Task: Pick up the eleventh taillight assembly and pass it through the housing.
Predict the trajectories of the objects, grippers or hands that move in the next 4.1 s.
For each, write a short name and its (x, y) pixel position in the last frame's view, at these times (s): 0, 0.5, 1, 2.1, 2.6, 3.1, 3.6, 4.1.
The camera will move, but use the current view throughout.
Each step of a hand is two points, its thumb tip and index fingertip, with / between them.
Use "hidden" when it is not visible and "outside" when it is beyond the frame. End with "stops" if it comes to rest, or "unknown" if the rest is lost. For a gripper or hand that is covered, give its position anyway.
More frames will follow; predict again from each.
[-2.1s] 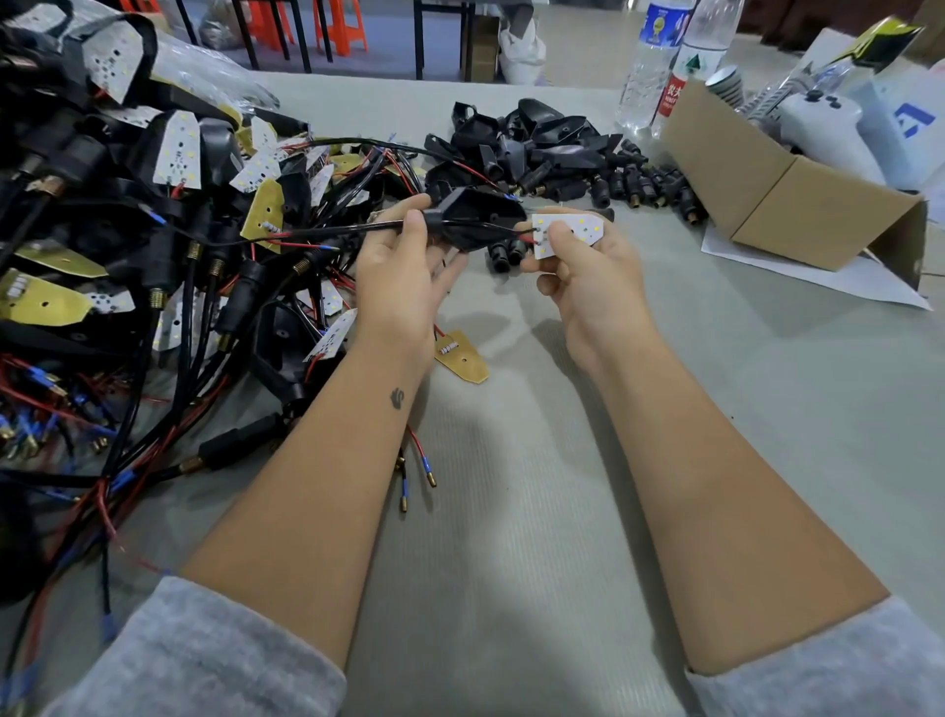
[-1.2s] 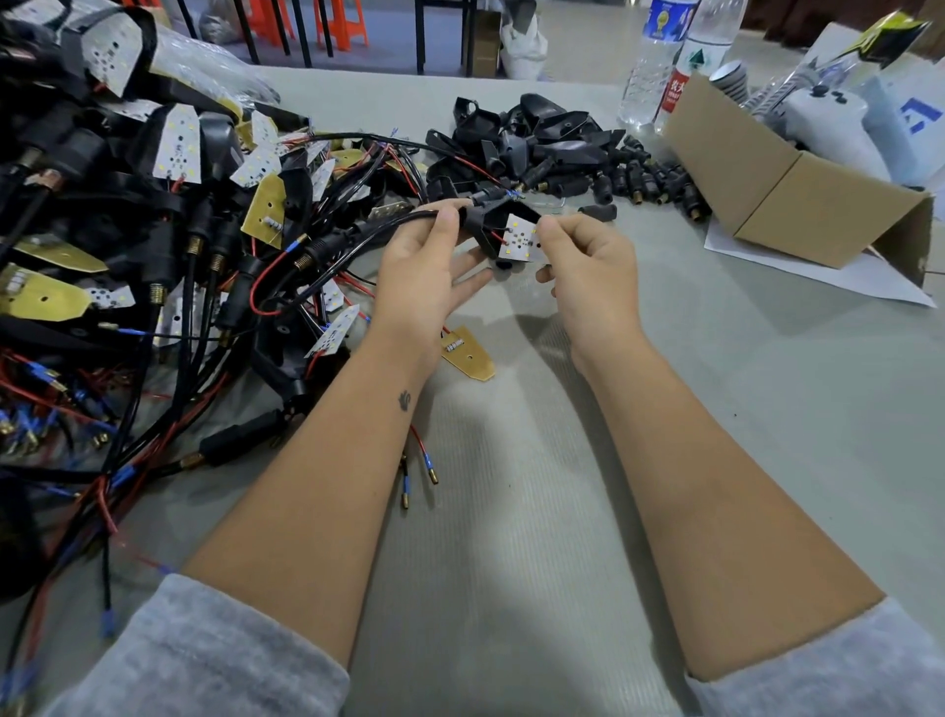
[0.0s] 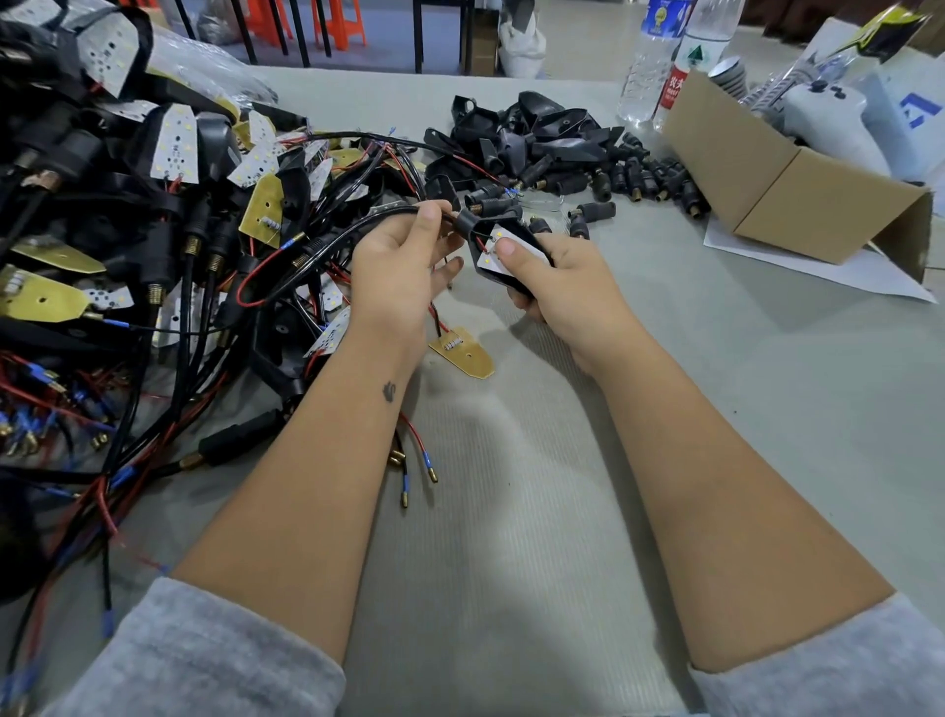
black taillight housing: (511, 254) (511, 288) (514, 384) (556, 407) (554, 437) (527, 524) (525, 538) (522, 543)
white LED board with cable: (511, 254) (509, 286) (519, 375) (570, 427) (560, 478) (512, 551) (511, 570) (466, 574)
left hand: (431, 208)/(453, 213) (459, 217)/(483, 234) (538, 292)/(544, 319) (385, 215)/(409, 206) (378, 226)/(409, 215) (480, 228)/(506, 239) (456, 245)/(480, 251) (462, 216)/(471, 246)
right hand: (499, 243)/(503, 273) (500, 223)/(484, 275) (508, 235)/(498, 262) (481, 291)/(490, 315) (482, 337)/(501, 351) (509, 226)/(490, 245) (541, 217)/(537, 230) (497, 241)/(510, 247)

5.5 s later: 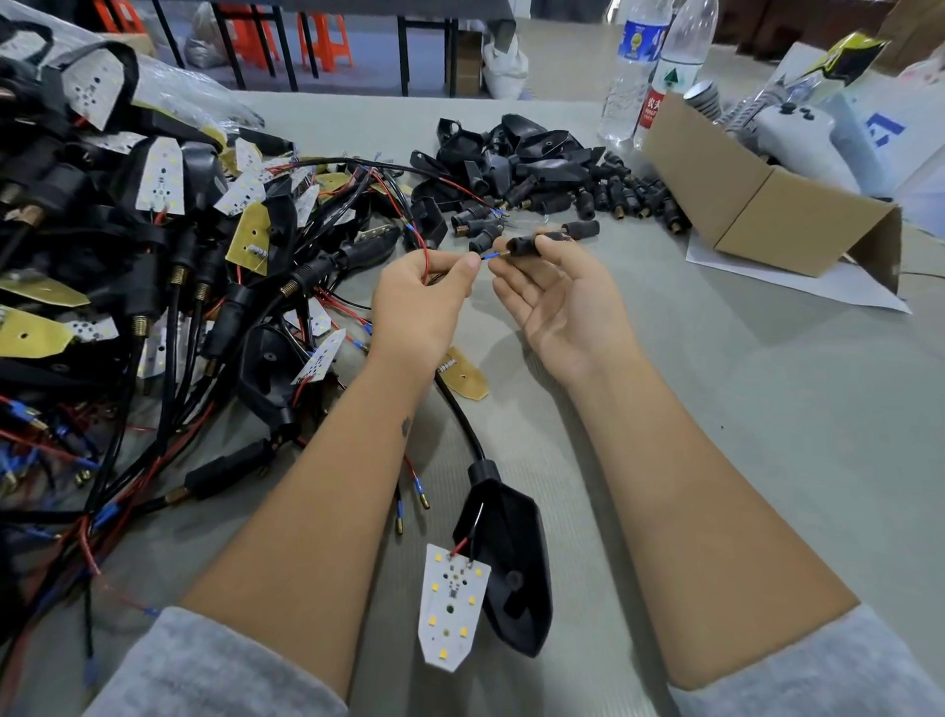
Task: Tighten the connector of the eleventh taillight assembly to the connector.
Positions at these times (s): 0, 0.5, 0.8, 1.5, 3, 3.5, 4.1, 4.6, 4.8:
white LED board with cable: (452, 606) (455, 604) (454, 607) (443, 590) (454, 558) (427, 554) stops
black connector with brass thread: (532, 244) (521, 247) (505, 248) (508, 247) (519, 262) (531, 260) (519, 255) (506, 254) (509, 252)
left hand: (471, 250)/(471, 265) (459, 243)/(465, 264) (457, 247)/(468, 270) (460, 269)/(470, 252) (401, 230)/(423, 215) (468, 241)/(476, 253) (477, 249)/(482, 265) (467, 252)/(476, 254) (461, 250)/(478, 246)
right hand: (531, 241)/(521, 232) (514, 263)/(522, 227) (494, 261)/(498, 231) (493, 253)/(493, 240) (545, 240)/(520, 232) (569, 236)/(525, 244) (556, 229)/(517, 238) (545, 231)/(507, 236) (546, 229)/(508, 234)

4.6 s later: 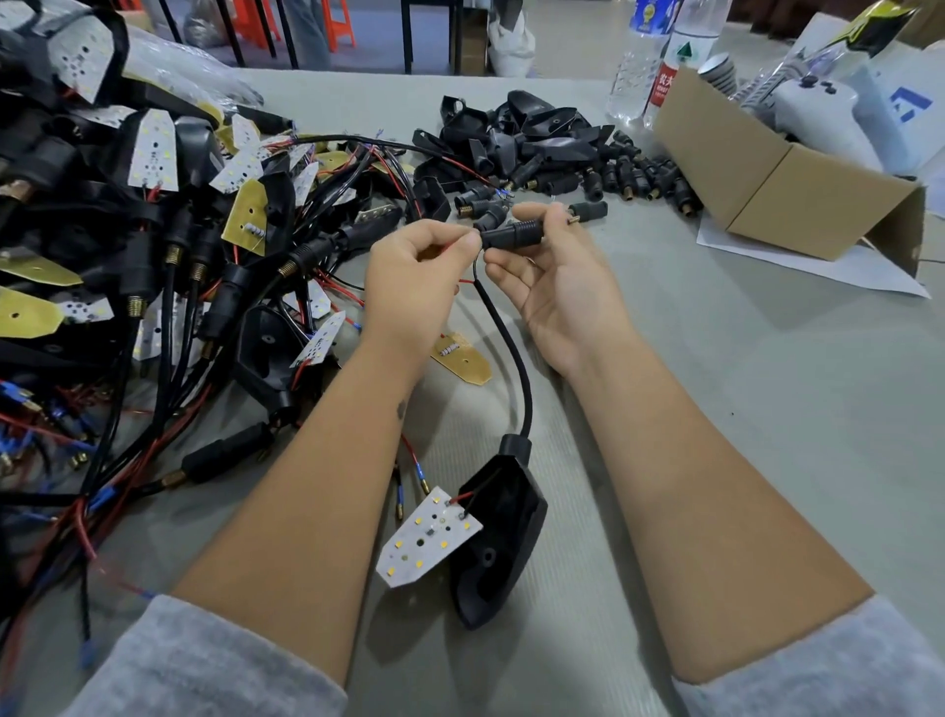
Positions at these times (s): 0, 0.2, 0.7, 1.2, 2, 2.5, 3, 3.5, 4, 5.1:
black taillight housing: (499, 532) (501, 532) (501, 531) (500, 527) (505, 513) (501, 515) (506, 512) (504, 498) (463, 474) (445, 427)
white LED board with cable: (428, 535) (432, 535) (432, 544) (431, 532) (442, 519) (435, 528) (443, 518) (447, 499) (438, 482) (448, 423)
black connector with brass thread: (512, 235) (515, 233) (512, 236) (513, 236) (503, 227) (516, 226) (537, 227) (534, 227) (527, 237) (534, 231)
left hand: (472, 233)/(481, 235) (465, 231)/(483, 226) (461, 233)/(472, 235) (473, 240)/(482, 240) (460, 230)/(471, 232) (481, 240)/(487, 245) (506, 269)/(499, 261) (519, 274)/(516, 267) (506, 258)/(499, 257) (500, 261)/(516, 270)
right hand: (553, 210)/(513, 216) (554, 209)/(514, 214) (551, 210)/(513, 215) (553, 210)/(517, 218) (509, 227)/(503, 215) (529, 211)/(522, 218) (554, 206)/(540, 217) (556, 203)/(539, 217) (539, 206)/(533, 229) (557, 205)/(545, 204)

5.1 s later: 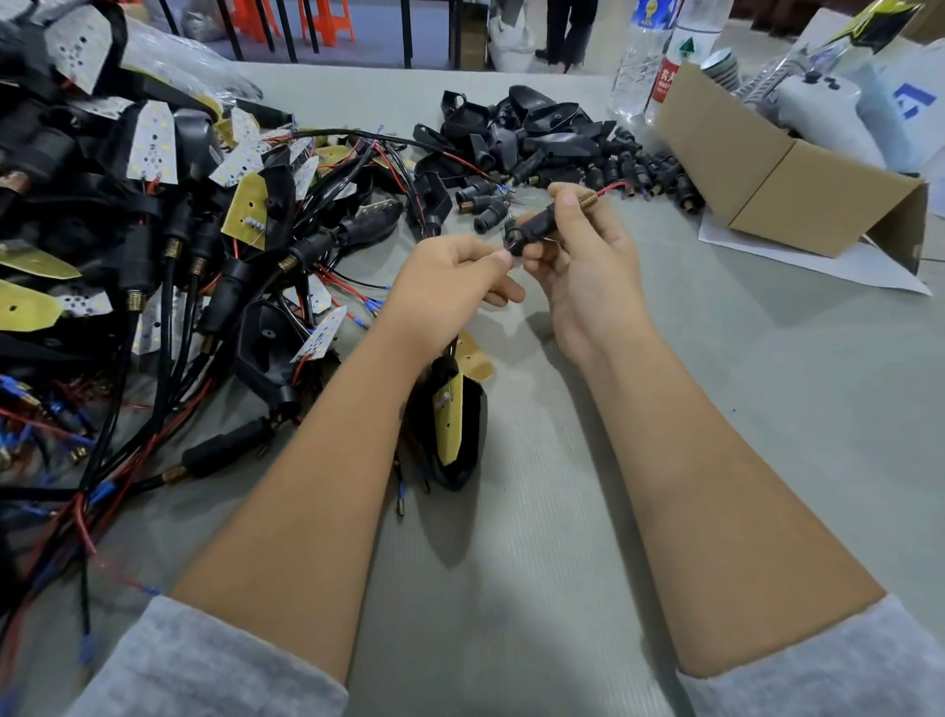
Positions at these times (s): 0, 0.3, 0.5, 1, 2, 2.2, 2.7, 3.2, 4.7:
black taillight housing: (446, 423) (445, 414) (452, 402) (463, 289) (471, 287) (457, 282) (456, 269) hidden (468, 239)
white LED board with cable: (449, 418) (445, 411) (453, 399) (460, 289) hidden hidden hidden hidden (479, 244)
black connector with brass thread: (536, 226) (515, 237) (533, 224) (602, 211) (592, 218) (589, 223) (558, 232) (515, 254) (557, 220)
left hand: (501, 256)/(517, 265) (496, 266)/(510, 274) (490, 247)/(496, 238) (509, 302)/(494, 228) (508, 257)/(506, 249) (477, 258)/(490, 258) (477, 261)/(475, 240) (490, 257)/(491, 249) (492, 264)/(473, 230)
right hand: (559, 200)/(547, 198) (523, 211)/(509, 213) (555, 192)/(538, 200) (609, 202)/(612, 193) (619, 196)/(593, 200) (632, 209)/(587, 201) (638, 205)/(611, 211) (605, 201)/(583, 217) (549, 205)/(532, 212)

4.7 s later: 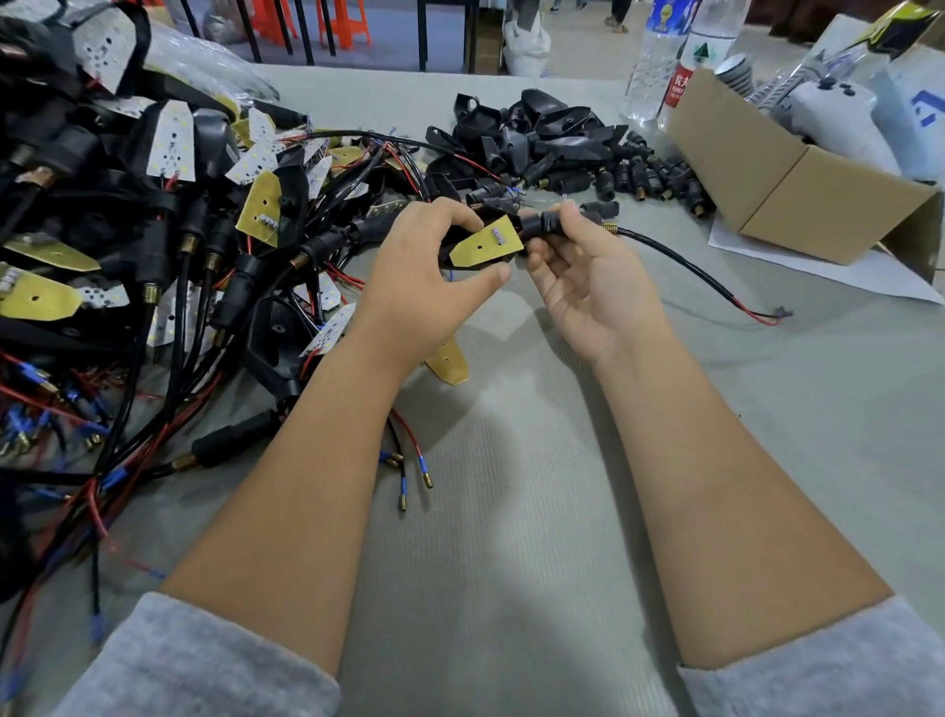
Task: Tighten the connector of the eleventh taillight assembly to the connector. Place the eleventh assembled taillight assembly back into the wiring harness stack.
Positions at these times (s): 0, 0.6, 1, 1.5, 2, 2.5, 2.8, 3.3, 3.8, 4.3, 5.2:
black taillight housing: (475, 239) (483, 242) (471, 240) (474, 247) (477, 255) (499, 213) (487, 217) (488, 226) (479, 229) (420, 222) (382, 218)
white LED board with cable: (486, 244) (487, 241) (488, 236) (474, 245) (477, 258) (505, 225) (492, 228) (489, 230) (483, 229) (418, 222) (383, 219)
black connector with brass thread: (564, 222) (574, 226) (577, 222) (563, 228) (564, 235) (598, 241) (589, 233) (588, 234) (583, 237) (506, 222) (472, 216)
left hand: (499, 264)/(480, 230) (490, 227)/(463, 274) (473, 224)/(425, 232) (459, 239)/(474, 214) (464, 251)/(483, 226) (471, 220)/(465, 227) (452, 216)/(447, 239) (446, 215)/(447, 252) (449, 210)/(479, 227) (373, 213)/(391, 216) (332, 213)/(359, 218)
right hand: (557, 207)/(540, 213) (518, 235)/(544, 202) (521, 232)/(548, 200) (506, 225)/(532, 205) (490, 238)/(513, 217) (525, 224)/(543, 214) (513, 223)/(531, 215) (513, 222)/(530, 220) (513, 220)/(524, 222) (596, 219)/(598, 219) (623, 221)/(628, 226)

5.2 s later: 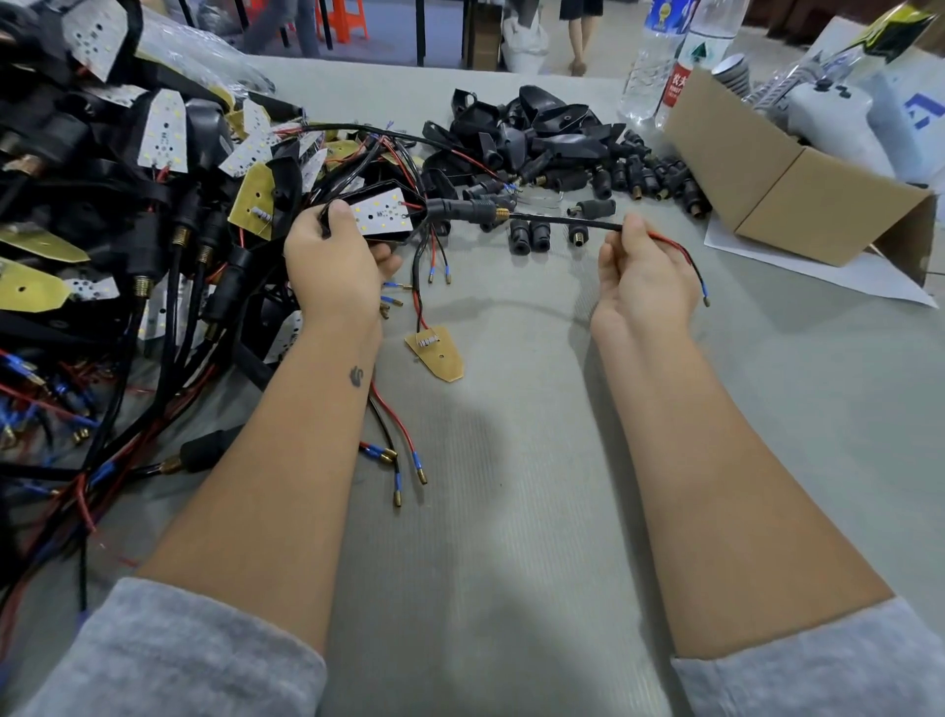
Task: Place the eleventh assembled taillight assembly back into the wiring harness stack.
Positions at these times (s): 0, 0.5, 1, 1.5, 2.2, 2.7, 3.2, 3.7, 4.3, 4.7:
black taillight housing: (378, 213) (403, 239) (323, 299) (342, 298) (376, 271) (375, 201) (348, 192) (426, 148) (509, 182) (574, 204)
white LED board with cable: (380, 214) (407, 246) (323, 299) (343, 301) (387, 271) hidden hidden hidden (510, 178) (576, 202)
black connector with brass thread: (470, 213) (486, 240) (397, 300) hidden hidden (482, 186) (431, 199) (420, 236) (465, 253) (501, 279)
left hand: (328, 208)/(355, 212) (351, 220)/(357, 187) (522, 232)/(513, 252) (526, 239)/(514, 272) (491, 258)/(512, 273) (456, 191)/(482, 175) (389, 186)/(432, 171) (410, 179)/(443, 200) (482, 213)/(510, 245) (508, 255)/(514, 277)
right hand: (620, 220)/(625, 225) (651, 229)/(648, 232) (599, 194)/(575, 212) (629, 208)/(600, 223) (641, 204)/(631, 208) (630, 233)/(624, 233) (596, 234)/(600, 224) (622, 178)/(607, 191) (539, 181)/(496, 199) (549, 208)/(546, 211)

